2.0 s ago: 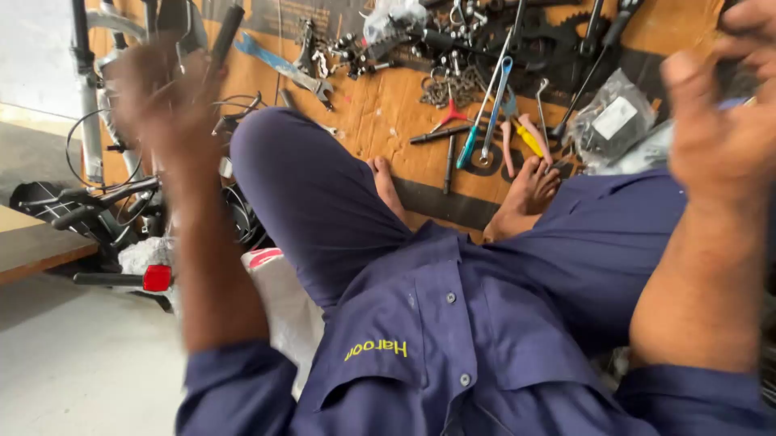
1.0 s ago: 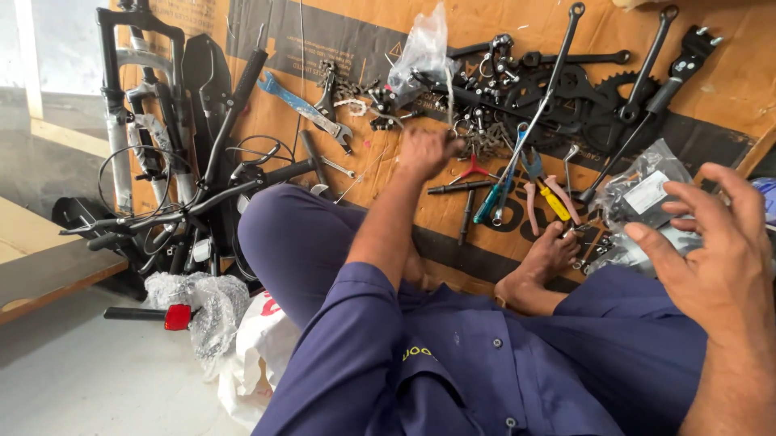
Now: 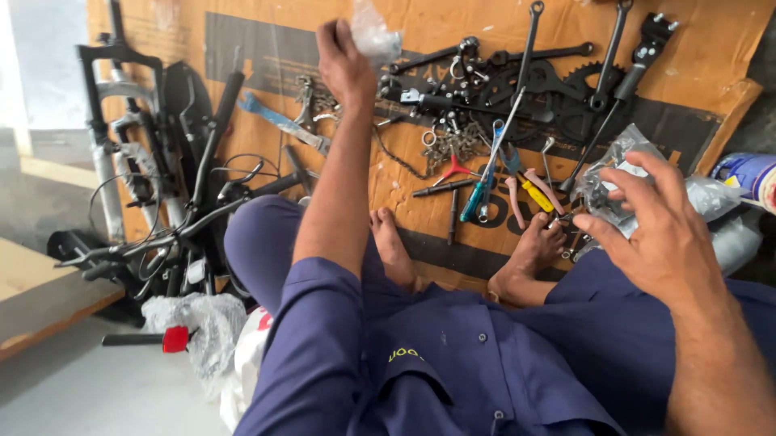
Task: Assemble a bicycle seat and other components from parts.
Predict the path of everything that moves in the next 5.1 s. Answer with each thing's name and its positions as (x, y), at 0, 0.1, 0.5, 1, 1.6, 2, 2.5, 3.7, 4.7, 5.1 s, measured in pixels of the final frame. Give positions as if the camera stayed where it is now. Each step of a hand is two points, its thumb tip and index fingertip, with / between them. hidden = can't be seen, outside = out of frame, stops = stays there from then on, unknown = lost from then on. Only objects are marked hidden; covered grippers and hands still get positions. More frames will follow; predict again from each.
clear plastic bag of small parts: (375, 34) (376, 33) (452, 192) (453, 244) (453, 232) (456, 243) (464, 241) (484, 239) (475, 199) (470, 197)
left hand: (340, 27)/(340, 33) (339, 18)/(341, 23) (434, 187)/(437, 174) (449, 246)/(430, 249) (436, 228)/(445, 221) (440, 236)/(447, 223) (445, 219)/(444, 214) (485, 251)/(479, 241) (443, 203)/(431, 184) (439, 212)/(425, 195)
right hand: (580, 224)/(607, 176) (578, 224)/(604, 175) (489, 230)/(497, 194) (450, 247)/(459, 236) (468, 235)/(465, 230) (474, 250)/(474, 246) (484, 252)/(474, 243) (470, 255)/(460, 203) (501, 174)/(449, 175) (486, 174)/(445, 176)

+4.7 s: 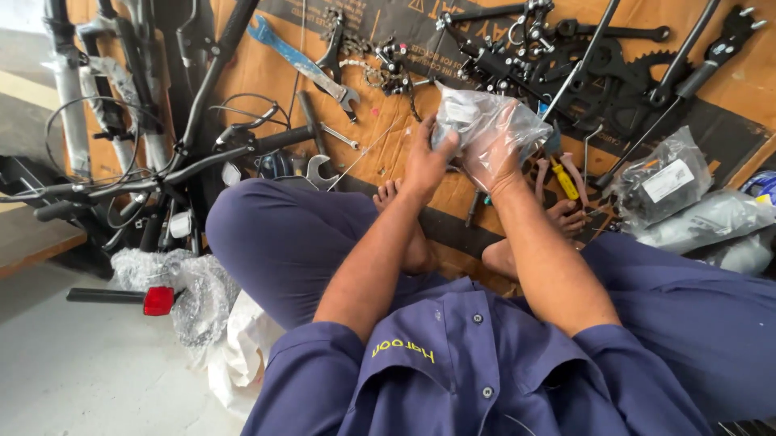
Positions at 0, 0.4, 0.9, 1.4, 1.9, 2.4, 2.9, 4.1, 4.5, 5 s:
clear plastic bag of small parts: (483, 127) (477, 130) (461, 129) (457, 122) (469, 126) (466, 126) (440, 113) (447, 107) (437, 114) (409, 101)
left hand: (449, 133)/(439, 114) (443, 147)/(430, 129) (419, 133)/(410, 128) (415, 127)/(413, 124) (427, 115)/(414, 115) (414, 117)/(410, 115) (394, 109)/(389, 105) (394, 99)/(392, 101) (375, 113)/(346, 103) unknown
right hand: (515, 98)/(460, 96) (498, 105)/(455, 105) (464, 113)/(448, 114) (490, 124)/(495, 114) (458, 149)/(454, 142) (451, 154)/(441, 146) (472, 134)/(465, 119) (516, 109)/(511, 102) (487, 122)/(489, 120) (456, 98)/(459, 96)

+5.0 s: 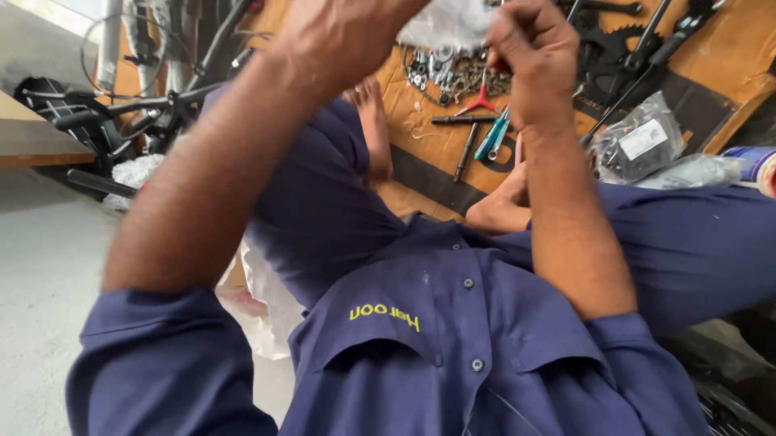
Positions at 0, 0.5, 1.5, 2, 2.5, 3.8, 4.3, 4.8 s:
clear plastic bag of small parts: (449, 22) (426, 7) outside outside outside outside (453, 9) outside
right hand: (497, 24)/(501, 23) (476, 113)/(473, 100) (459, 82)/(457, 63) (437, 83)/(461, 45) (418, 81)/(435, 46) (502, 22)/(488, 22) outside outside

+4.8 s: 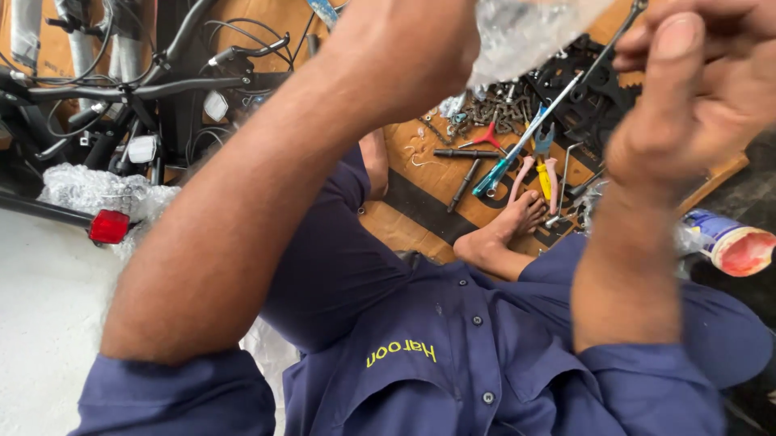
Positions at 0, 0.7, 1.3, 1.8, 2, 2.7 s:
clear plastic bag of small parts: (527, 34) (515, 17) outside outside outside (507, 8)
right hand: (638, 28)/(658, 19) (453, 102)/(459, 91) (453, 130)/(447, 122) (450, 115)/(448, 102) (451, 106)/(449, 92) (513, 85)/(498, 69)

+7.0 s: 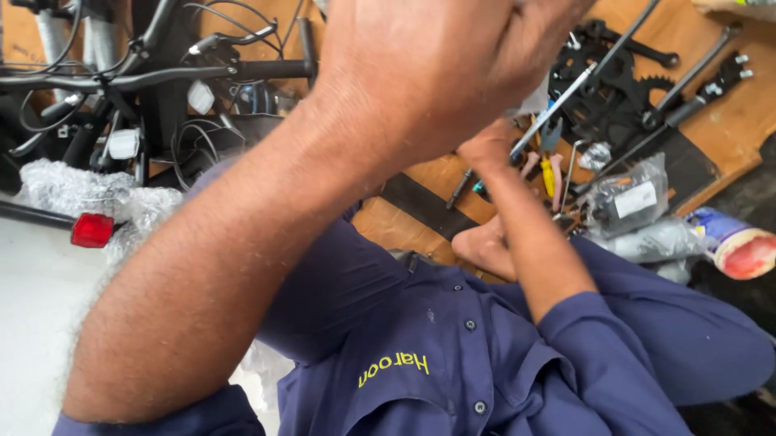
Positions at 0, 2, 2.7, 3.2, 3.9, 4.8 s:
clear plastic bag of small parts: (533, 97) hidden (164, 215) (357, 275) (626, 357) hidden
left hand: outside/(528, 15) (516, 64)/(528, 30) (154, 202)/(173, 195) outside (482, 350)/(473, 239) (528, 308)/(544, 278)
right hand: (453, 124)/(461, 114) (557, 188)/(560, 174) (448, 242)/(460, 230) (398, 303)/(399, 264) (618, 344)/(632, 340) (519, 299)/(546, 294)

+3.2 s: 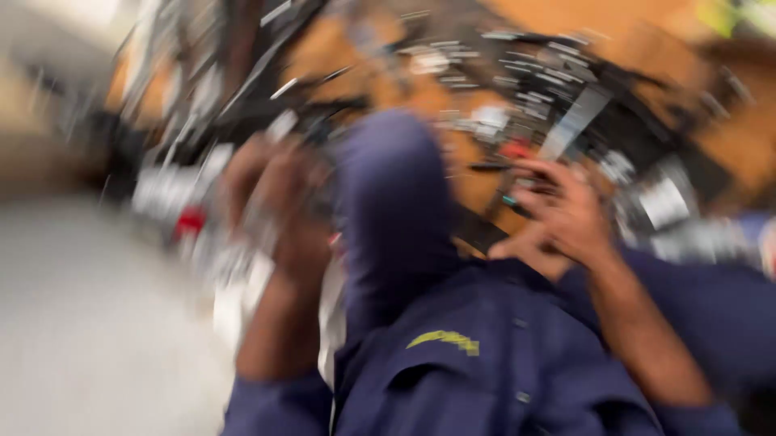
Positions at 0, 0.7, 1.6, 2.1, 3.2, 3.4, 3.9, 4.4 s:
clear plastic bag of small parts: (469, 188) (744, 321) hidden hidden hidden hidden hidden hidden
left hand: (328, 217)/(296, 162) (659, 149)/(647, 75) (675, 179)/(696, 149) (673, 98)/(735, 52) outside outside outside (639, 29)/outside
right hand: (519, 199)/(522, 167) (735, 304)/(751, 304) (602, 282)/(633, 281) (728, 328)/(739, 328) outside outside outside outside

